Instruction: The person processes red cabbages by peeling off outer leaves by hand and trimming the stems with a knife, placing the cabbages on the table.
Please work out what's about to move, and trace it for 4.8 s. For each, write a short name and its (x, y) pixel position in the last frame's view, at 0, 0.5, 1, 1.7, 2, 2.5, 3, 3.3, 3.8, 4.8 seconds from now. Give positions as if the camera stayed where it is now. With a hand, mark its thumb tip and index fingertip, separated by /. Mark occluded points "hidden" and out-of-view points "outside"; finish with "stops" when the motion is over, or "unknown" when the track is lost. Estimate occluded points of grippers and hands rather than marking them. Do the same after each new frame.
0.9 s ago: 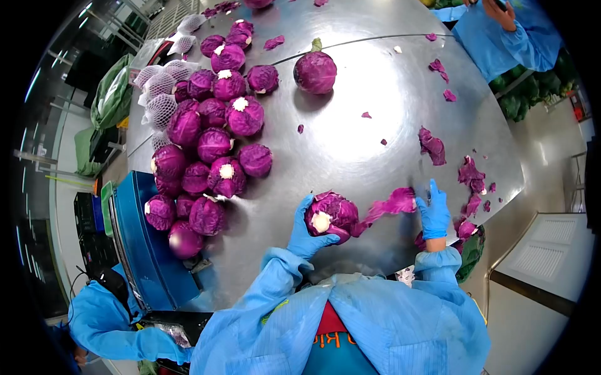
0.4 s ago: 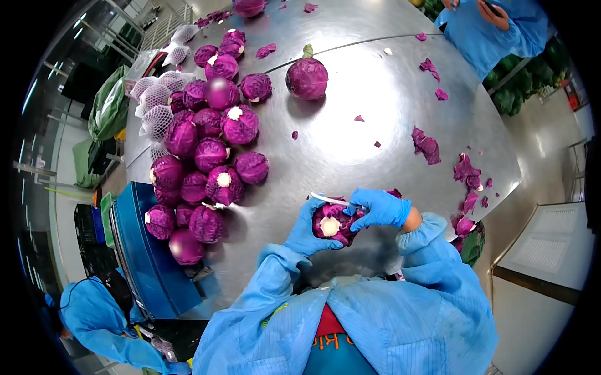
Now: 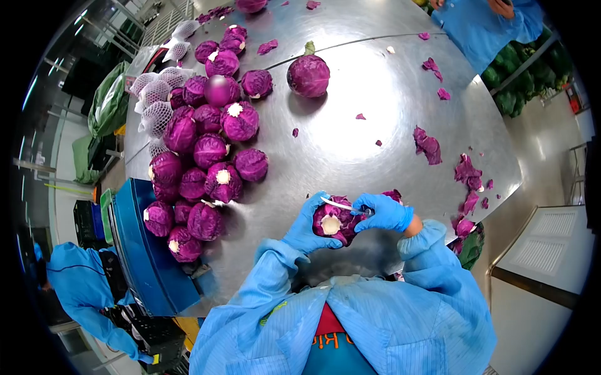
red cabbage: (335, 221) (331, 215) (336, 217) (314, 215) (301, 210) (309, 219) (297, 213) (301, 214) (339, 225) (356, 215)
small knife: (349, 208) (380, 217) (370, 187) (374, 180) (411, 181) (315, 191) (364, 184) (390, 180) (438, 227) (384, 194)
purple cabbage leaf: (393, 196) (393, 196) (393, 196) (411, 192) (460, 214) (460, 214) (460, 214) (460, 214) (476, 225) hidden
purple cabbage leaf: hidden (365, 221) (411, 204) (414, 211) (442, 230) (432, 226) (432, 226) (432, 226) (462, 243) hidden
small cabbage leaf scrap: hidden hidden hidden (367, 194) (406, 194) (453, 196) stops
purple cabbage leaf: hidden hidden hidden hidden hidden hidden (365, 216) (363, 203) hidden hidden
left hand: (340, 246)/(327, 197) (338, 234)/(319, 193) (342, 237)/(318, 197) (307, 213)/(296, 202) (280, 205)/(295, 198) (299, 217)/(289, 204) (274, 210)/(286, 207) (280, 210)/(288, 204) (353, 244)/(316, 213) (368, 234)/(338, 188)
right hand: (356, 229)/(357, 213) (380, 239)/(384, 229) (356, 207)/(364, 183) (371, 191)/(377, 190) (408, 196)/(413, 178) (322, 219)/(321, 205) (383, 213)/(385, 208) (374, 194)/(372, 186) (449, 213)/(448, 209) (388, 203)/(392, 212)

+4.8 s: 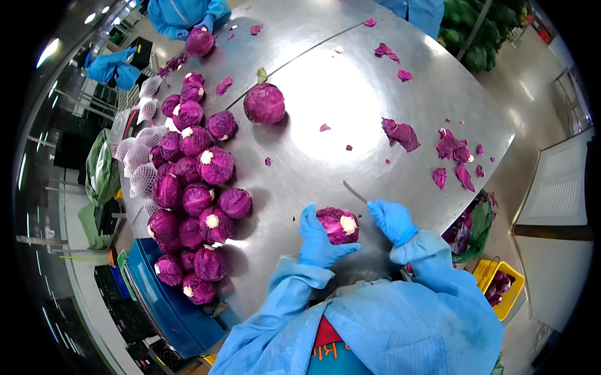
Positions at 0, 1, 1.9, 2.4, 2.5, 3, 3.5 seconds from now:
red cabbage: (337, 228) (330, 226) (322, 237) (315, 239) stops
small knife: (362, 199) (336, 206) (361, 188) (341, 213) (321, 215) (319, 218) (331, 234)
purple cabbage leaf: hidden hidden (353, 200) (416, 182) stops
left hand: (354, 243)/(312, 207) (343, 236)/(314, 205) (331, 255)/(303, 217) (319, 260)/(297, 217) (316, 262)/(295, 218) (315, 259)/(305, 212) (316, 259)/(309, 212)
right hand: (368, 207)/(377, 213) (342, 212)/(351, 224) (366, 196)/(367, 195) (339, 232)/(331, 214) (332, 239)/(324, 220) (336, 240)/(333, 222) (342, 240)/(340, 230)

